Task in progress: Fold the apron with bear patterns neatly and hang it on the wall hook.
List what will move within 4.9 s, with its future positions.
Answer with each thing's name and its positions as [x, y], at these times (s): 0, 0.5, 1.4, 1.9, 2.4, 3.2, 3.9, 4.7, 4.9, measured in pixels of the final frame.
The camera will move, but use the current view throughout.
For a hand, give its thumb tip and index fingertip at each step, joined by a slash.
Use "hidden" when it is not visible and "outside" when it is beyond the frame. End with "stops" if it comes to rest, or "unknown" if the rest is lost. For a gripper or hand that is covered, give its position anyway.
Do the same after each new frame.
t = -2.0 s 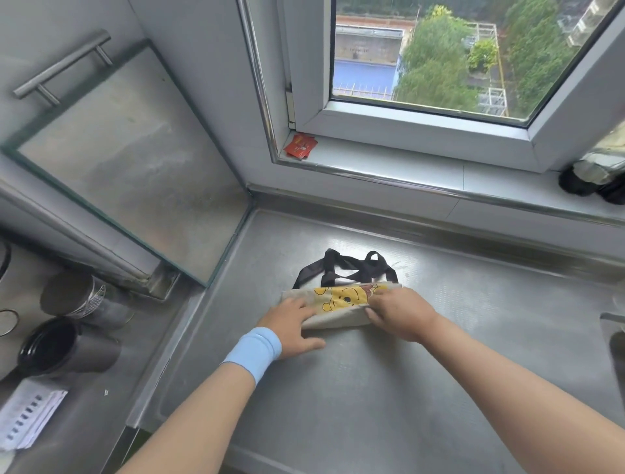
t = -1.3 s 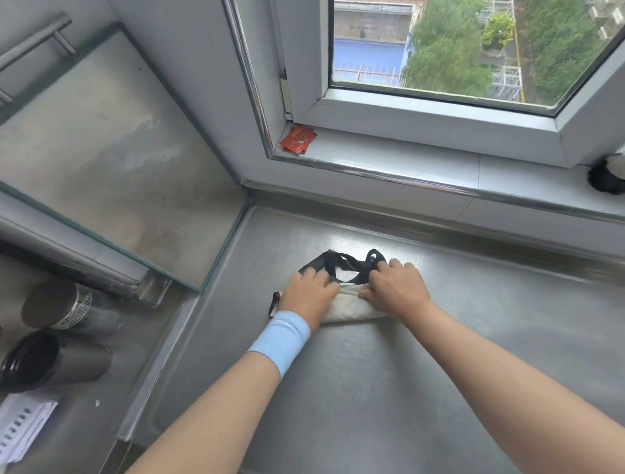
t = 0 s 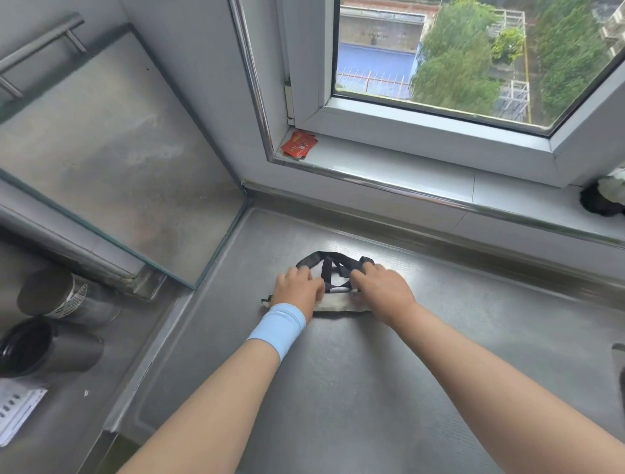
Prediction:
cream bear-print apron with black straps: [336, 301] [334, 298] [213, 243] [165, 152] [185, 98] [170, 26] outside outside outside
left hand: [302, 296]/[320, 289] [315, 303]/[324, 290] [195, 257]/[220, 258] [143, 138]/[182, 127] [172, 109]/[209, 106] [187, 49]/[201, 68] outside outside [116, 12]/outside
right hand: [365, 292]/[358, 280] [361, 309]/[357, 295] [255, 217]/[240, 184] [187, 135]/[177, 109] [199, 50]/[227, 80] outside outside outside outside

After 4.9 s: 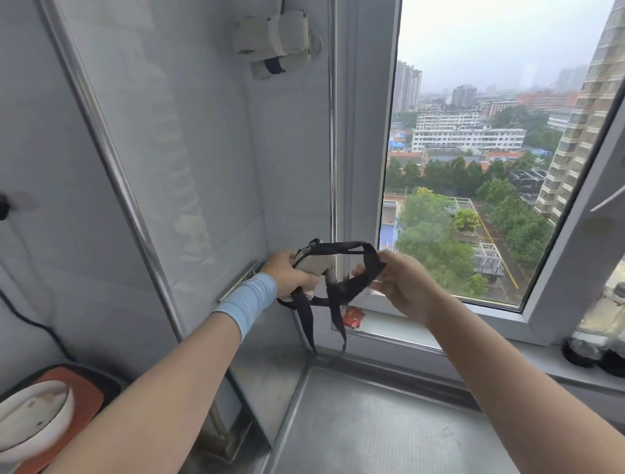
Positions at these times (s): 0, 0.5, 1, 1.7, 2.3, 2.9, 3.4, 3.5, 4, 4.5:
cream bear-print apron with black straps: [314, 271] [316, 271] [353, 328] [337, 296] [324, 275] [331, 289] [337, 289] [336, 289] [326, 281] [340, 287]
left hand: [317, 279]/[310, 265] [331, 276]/[331, 269] [348, 343]/[357, 333] [348, 306]/[337, 277] [336, 278]/[324, 267] [342, 289]/[323, 275] [340, 292]/[339, 271] [340, 294]/[338, 270] [326, 285]/[330, 265] [337, 296]/[345, 274]
right hand: [370, 257]/[363, 263] [370, 296]/[370, 303] [370, 307]/[352, 302] [349, 252]/[354, 236] [366, 287]/[360, 284] [382, 278]/[386, 282] [338, 272]/[335, 279] [339, 272]/[337, 278] [342, 277]/[329, 273] [339, 276]/[347, 281]

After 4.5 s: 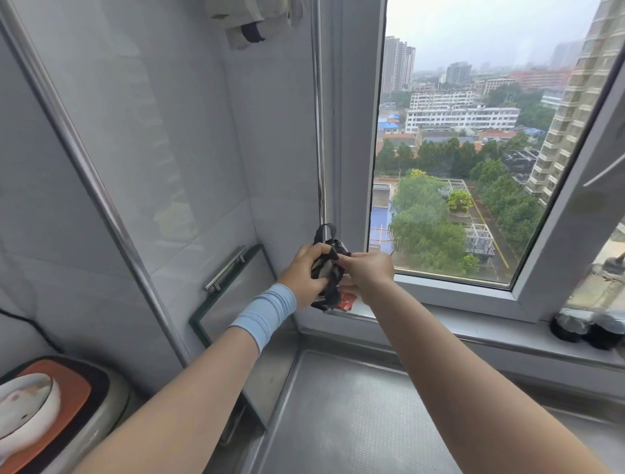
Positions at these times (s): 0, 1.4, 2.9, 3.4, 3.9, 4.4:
cream bear-print apron with black straps: [329, 271] [324, 289] [330, 290] [339, 329] [354, 436] [360, 454]
left hand: [326, 280]/[334, 257] [328, 257]/[328, 276] [316, 268]/[328, 269] [327, 311]/[329, 300] [356, 445]/[354, 425] [349, 444]/[359, 431]
right hand: [328, 259]/[337, 264] [333, 264]/[323, 258] [333, 266]/[332, 252] [339, 301]/[333, 290] [362, 427]/[349, 414] [370, 438]/[355, 420]

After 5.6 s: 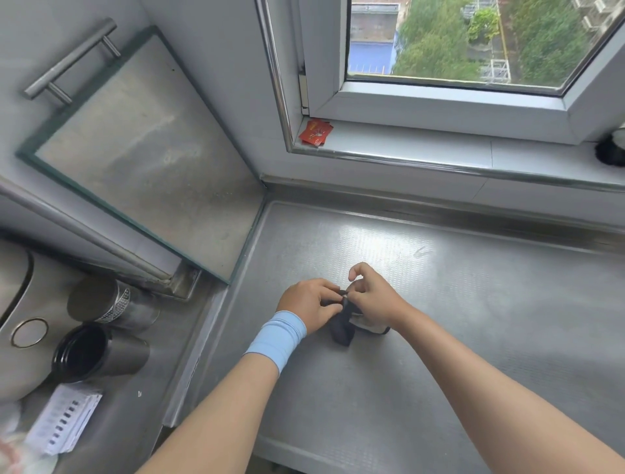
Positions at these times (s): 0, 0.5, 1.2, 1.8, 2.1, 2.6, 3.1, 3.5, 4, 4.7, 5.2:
cream bear-print apron with black straps: [352, 316] [347, 312] [361, 310] [320, 183] [272, 78] outside outside outside outside outside outside
left hand: [340, 304]/[344, 302] [335, 290]/[338, 290] [344, 308]/[341, 294] [284, 152]/[286, 155] [216, 18]/[233, 22] outside outside outside outside outside outside
right hand: [357, 296]/[349, 284] [353, 296]/[342, 293] [378, 285]/[370, 284] [344, 141]/[339, 140] outside unknown

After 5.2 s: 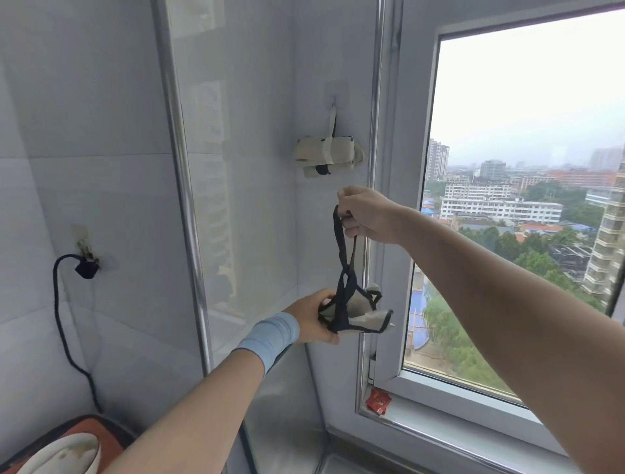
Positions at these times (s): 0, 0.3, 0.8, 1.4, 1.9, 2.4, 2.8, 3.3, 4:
cream bear-print apron with black straps: [354, 311] [357, 298] [345, 234] [329, 190] [330, 194] [328, 195] [328, 196] [331, 207] [324, 212]
left hand: [341, 341]/[341, 308] [337, 297]/[334, 264] [330, 139]/[329, 138] [324, 97]/[322, 107] [325, 116]/[325, 112] [286, 166]/[295, 154] [336, 219]/[331, 200] [334, 215]/[324, 175] [311, 214]/[313, 205]
right hand: [350, 215]/[347, 205] [340, 197]/[338, 189] [343, 129]/[338, 127] [346, 95]/[340, 102] [340, 120]/[342, 123] [356, 168]/[354, 151] [346, 210]/[333, 171] [335, 202]/[337, 205] [338, 204]/[331, 191]

